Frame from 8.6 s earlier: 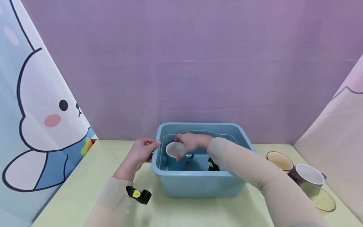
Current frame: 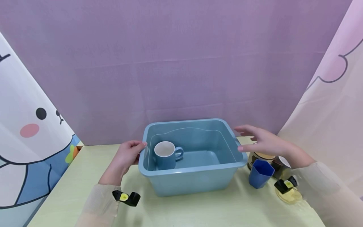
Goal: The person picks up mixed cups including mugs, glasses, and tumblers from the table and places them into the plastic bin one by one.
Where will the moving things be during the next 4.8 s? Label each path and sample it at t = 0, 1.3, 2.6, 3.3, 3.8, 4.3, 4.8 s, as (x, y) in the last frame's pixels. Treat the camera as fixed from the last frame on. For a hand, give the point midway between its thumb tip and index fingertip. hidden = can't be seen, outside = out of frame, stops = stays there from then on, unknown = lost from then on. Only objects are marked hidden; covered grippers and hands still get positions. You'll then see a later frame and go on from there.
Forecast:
right hand: (235, 138) (249, 137) (257, 141) (258, 143) unknown

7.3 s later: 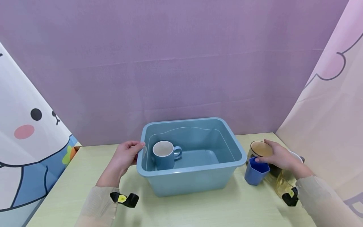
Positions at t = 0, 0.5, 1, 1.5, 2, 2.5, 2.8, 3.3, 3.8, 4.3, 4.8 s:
cream mug with bear print: (259, 153) (259, 153) (260, 152) (261, 149) (262, 147) (263, 146) (262, 145) (262, 143) (262, 141) (262, 140) (260, 138)
right hand: (259, 149) (260, 149) (261, 146) (262, 142) (263, 140) (264, 137) (263, 136) (263, 134) (263, 132) (263, 130) (261, 129)

